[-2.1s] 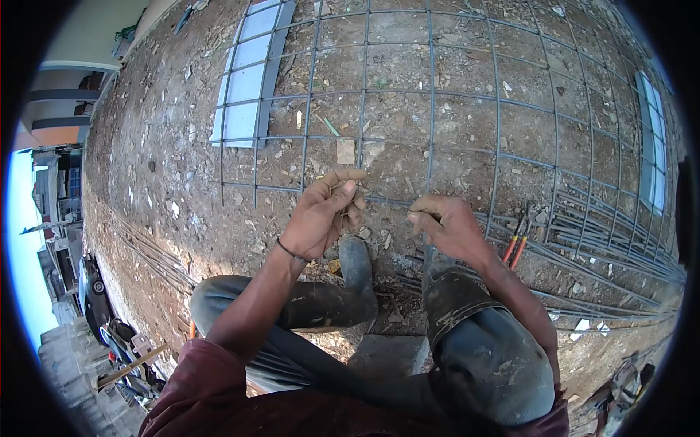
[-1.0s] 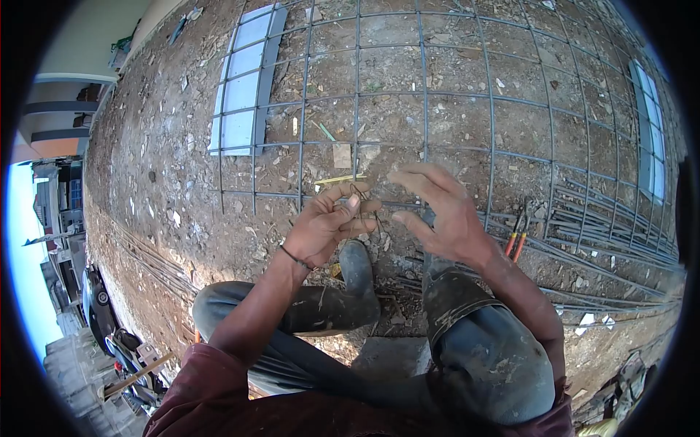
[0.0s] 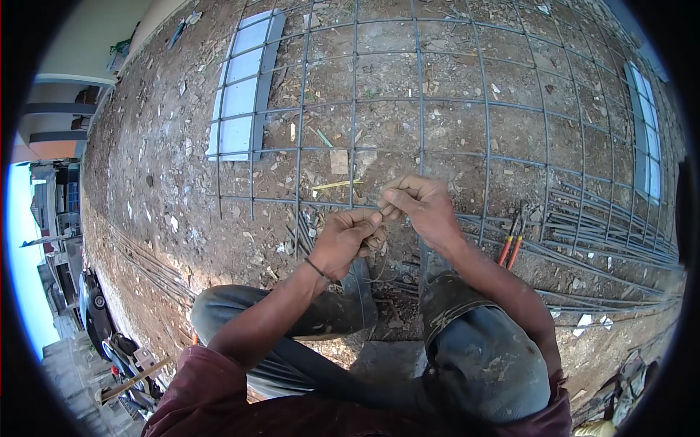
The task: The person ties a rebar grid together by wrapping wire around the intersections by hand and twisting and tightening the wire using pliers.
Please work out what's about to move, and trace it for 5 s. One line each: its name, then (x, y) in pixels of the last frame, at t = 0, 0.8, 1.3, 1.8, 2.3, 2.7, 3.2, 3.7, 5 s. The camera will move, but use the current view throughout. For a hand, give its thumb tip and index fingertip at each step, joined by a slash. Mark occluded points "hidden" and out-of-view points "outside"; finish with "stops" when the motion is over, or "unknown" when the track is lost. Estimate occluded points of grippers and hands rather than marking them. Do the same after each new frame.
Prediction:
piece of thin tie wire: (382, 213) (396, 184) (349, 196) (346, 199) (350, 212) (351, 209) (353, 209) (353, 206) (349, 190)
left hand: (378, 215)/(386, 215) (331, 240)/(334, 241) (342, 215)/(348, 209) (342, 214)/(349, 208) (339, 209)/(341, 207) (341, 207)/(343, 206) (343, 214)/(347, 209) (344, 217)/(348, 206) (338, 175)/(346, 176)
right hand: (388, 190)/(383, 191) (393, 185)/(392, 179) (352, 192)/(353, 185) (340, 186)/(344, 183) (362, 217)/(362, 215) (361, 217)/(361, 213) (360, 207)/(358, 199) (357, 196)/(358, 195) (354, 218)/(351, 205)

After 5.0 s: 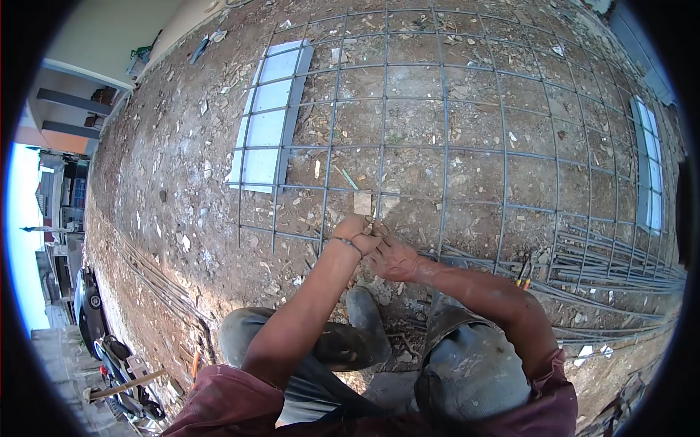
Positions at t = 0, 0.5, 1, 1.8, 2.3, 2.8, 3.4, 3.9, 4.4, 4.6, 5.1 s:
pliers with red and yellow handles: (526, 276) (526, 276) (526, 276) (526, 276) (526, 276) (525, 278) (456, 258) (406, 256) (396, 254) (386, 254) (391, 274)
piece of thin tie wire: (374, 233) (366, 237) (367, 241) (375, 247) (375, 247) (375, 247) (375, 247) (376, 249) (370, 251) (364, 254) (360, 255)
left hand: (364, 218)/(370, 219) (337, 198)/(343, 201) (412, 228)/(390, 198) (405, 220)/(380, 193) (392, 268)/(387, 277) (399, 266)/(394, 267) (401, 278)/(397, 269) (403, 278)/(404, 273) (406, 277)/(406, 270) (405, 276)/(404, 269) (423, 306)/(367, 260)
right hand: (378, 260)/(376, 248) (373, 262)/(374, 254) (374, 254)/(373, 249) (344, 250)/(348, 245) (517, 231)/(525, 229) (511, 276)/(522, 274) (455, 272)/(460, 268) (415, 260)/(419, 251) (405, 261)/(409, 249) (399, 258)/(400, 245) (387, 281)/(392, 287)

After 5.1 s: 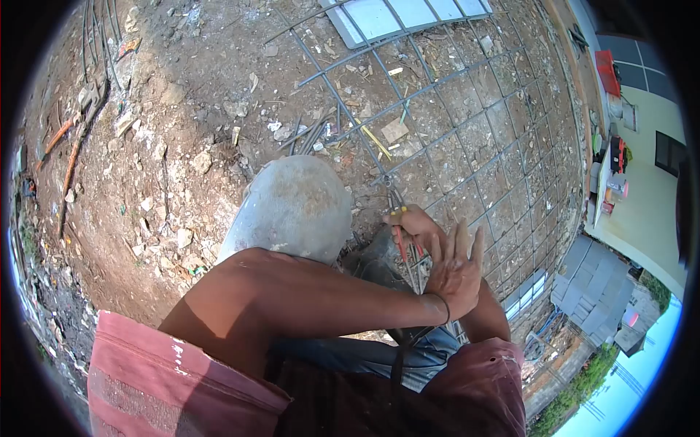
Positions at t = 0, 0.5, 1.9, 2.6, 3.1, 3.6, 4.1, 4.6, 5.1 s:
pliers with red and yellow handles: (399, 213) (393, 215) (412, 201) (408, 200) (426, 218) (507, 251) (482, 269) (447, 271) (452, 261)
piece of thin tie wire: hidden hidden hidden hidden hidden hidden hidden (495, 186) (494, 221)
left hand: (468, 274)/(473, 225) (511, 307)/(525, 278) (561, 245)/(567, 210) (565, 238)/(564, 205) (565, 195)/(561, 165) (533, 220)/(526, 212) (485, 173)/(487, 165) (520, 178)/(519, 171) (494, 239)/(495, 232)
right hand: (390, 214)/(389, 222) (379, 219)/(385, 218) (409, 202)/(416, 212) (408, 210)/(417, 219) (425, 233)/(417, 243) (506, 260)/(490, 252) (486, 307)/(486, 252) (441, 267)/(448, 277) (449, 255)/(455, 263)

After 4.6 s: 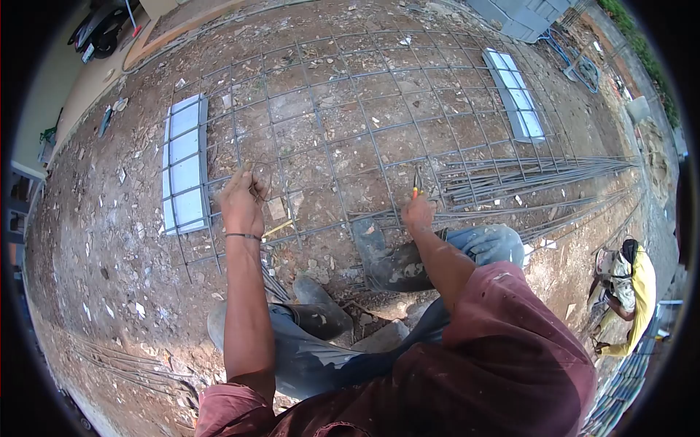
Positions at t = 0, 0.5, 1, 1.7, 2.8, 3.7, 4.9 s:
pliers with red and yellow handles: (417, 190) (405, 184) (401, 192) stops
piece of thin tie wire: (257, 190) (280, 197) (348, 217) (363, 193) (354, 222) (324, 206) (253, 263)
left hand: (249, 168)/(253, 160) (300, 194)/(299, 189) (346, 232)/(343, 228) (338, 198)/(343, 173) (347, 228)/(357, 232) (249, 275)/(252, 265) (244, 264)/(251, 252)
right hand: (407, 198)/(422, 192) (392, 190)/(406, 182) (346, 220)/(337, 212) (396, 173)/(391, 171) (351, 209)/(348, 203) (326, 209)/(325, 206) (249, 261)/(251, 262)

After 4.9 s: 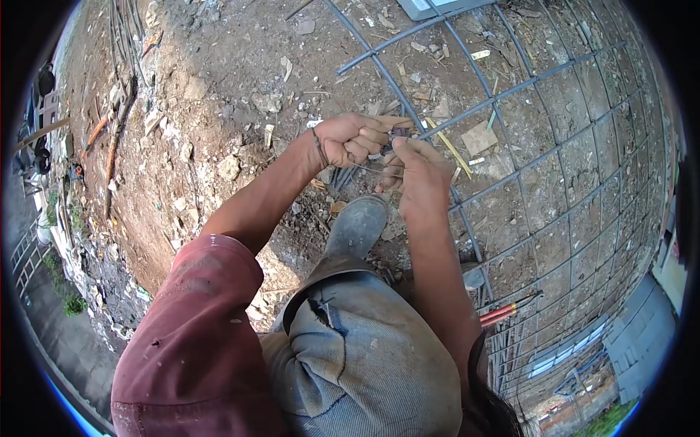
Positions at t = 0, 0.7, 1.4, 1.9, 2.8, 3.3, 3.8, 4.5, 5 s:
piece of thin tie wire: (394, 142) (427, 132) (422, 132) (422, 140) (421, 135) (427, 136) (469, 146) (480, 156) (443, 130)
left hand: (384, 121)/(408, 122) (394, 126)/(418, 131) (392, 130)/(407, 128) (403, 125)/(418, 130) (402, 131)/(418, 134) (404, 136)/(418, 140) (422, 128)/(437, 128) (492, 170)/(500, 156) (491, 134)/(506, 136)
right hand: (401, 141)/(398, 144) (447, 145)/(447, 132) (439, 128)/(443, 132) (430, 165)/(427, 149) (426, 129)/(426, 119) (439, 140)/(441, 137) (420, 146)/(430, 134) (426, 155)/(435, 137) (428, 146)/(437, 146)

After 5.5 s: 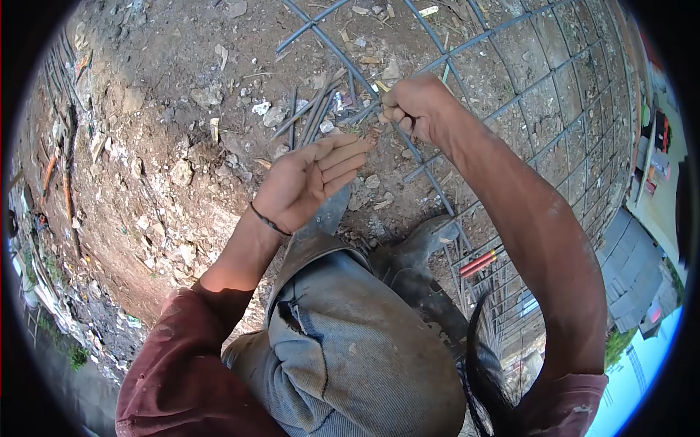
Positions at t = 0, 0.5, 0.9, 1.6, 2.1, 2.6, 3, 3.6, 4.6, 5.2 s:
pliers with red and yellow handles: (486, 259) (486, 259) (494, 257) (534, 150) (415, 139) (395, 142) (385, 149) (362, 139) (334, 135) (389, 113)
piece of thin tie wire: (382, 105) (381, 102) (381, 102) (381, 102) (379, 103) (377, 104) (374, 106) stops
left hand: (322, 135)/(350, 132) (361, 152)/(388, 152) (378, 145)/(403, 140) (390, 121)/(408, 125) (397, 126)/(392, 111) (399, 130)/(405, 118) (398, 130)/(408, 140) (394, 135)/(399, 120) (318, 141)/(306, 112) (370, 111)/(378, 101)
right hand: (391, 98)/(387, 103) (490, 255)/(495, 259) (475, 254)/(480, 253) (536, 182)/(530, 163) (477, 185)/(461, 139) (476, 186)/(458, 139) (472, 192)/(459, 149) (455, 168)/(456, 151) (443, 189)/(456, 172) (454, 121)/(459, 82)

